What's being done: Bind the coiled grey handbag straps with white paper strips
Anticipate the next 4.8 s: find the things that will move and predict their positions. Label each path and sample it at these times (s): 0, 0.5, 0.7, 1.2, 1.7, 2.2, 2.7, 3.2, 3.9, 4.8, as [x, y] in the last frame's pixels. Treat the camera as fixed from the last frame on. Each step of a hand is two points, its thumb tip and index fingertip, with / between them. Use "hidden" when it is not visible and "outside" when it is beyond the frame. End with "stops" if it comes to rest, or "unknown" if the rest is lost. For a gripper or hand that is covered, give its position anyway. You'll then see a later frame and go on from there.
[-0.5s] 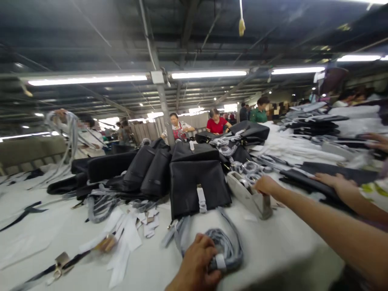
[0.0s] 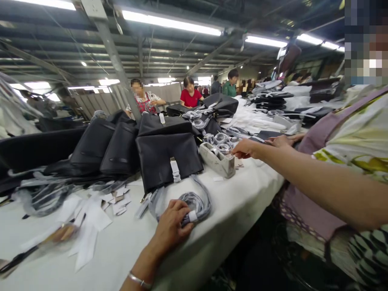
coiled grey straps with white paper band: [193, 207] [191, 205] [189, 198] [183, 200] [182, 199] [185, 197] [182, 194] [180, 192] [183, 195] [186, 194]
left hand: [190, 224]/[193, 216] [190, 222]/[191, 213] [190, 218]/[189, 208] [189, 211]/[186, 208] [187, 211]/[185, 209] [181, 204]/[181, 211] [175, 200]/[174, 209] [174, 199]/[171, 209] [175, 201]/[173, 210] [177, 204]/[177, 212]

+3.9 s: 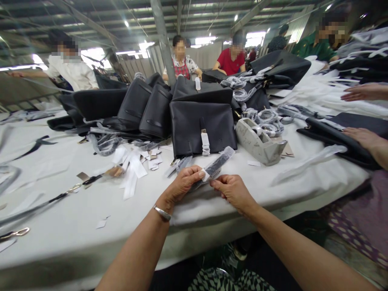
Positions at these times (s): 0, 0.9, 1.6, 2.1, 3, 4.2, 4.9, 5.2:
coiled grey straps with white paper band: [213, 168] [216, 168] [216, 170] [216, 170] [219, 168] [217, 183] [207, 187] [205, 189]
left hand: [204, 172]/[201, 180] [206, 175]/[204, 183] [208, 180]/[205, 182] [212, 182]/[203, 177] [220, 188]/[212, 172] [218, 198]/[219, 192] [193, 179]/[191, 174] [196, 180]/[192, 166]
right hand: [210, 180]/[215, 188] [212, 180]/[206, 178] [207, 178]/[206, 175] [208, 180]/[204, 176] [216, 179]/[212, 170] [248, 192]/[242, 192] [210, 202]/[211, 176] [209, 200]/[210, 173]

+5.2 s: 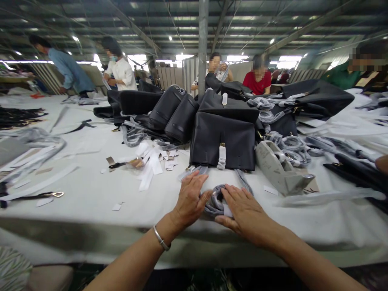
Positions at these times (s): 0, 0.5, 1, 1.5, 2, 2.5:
left hand: [210, 190]/[209, 176] [210, 195]/[210, 195] [216, 198]/[217, 195] [219, 200]/[219, 199] [225, 207]/[220, 200] [225, 210]/[219, 201]
right hand: [218, 214]/[223, 186] [210, 200]/[209, 178] [223, 194]/[217, 181] [231, 193]/[222, 180] [229, 192]/[224, 188] [231, 192]/[228, 189]

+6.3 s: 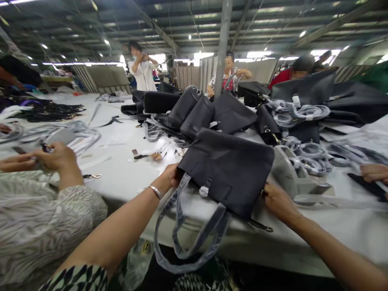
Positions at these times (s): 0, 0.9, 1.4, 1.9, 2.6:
black handbag with grey wrapped handles: [226, 171] [232, 122] [236, 132] stops
right hand: [261, 193]/[255, 187] [253, 132]/[255, 129] [238, 179]/[233, 177] [249, 183]/[236, 185] [251, 163]/[254, 162]

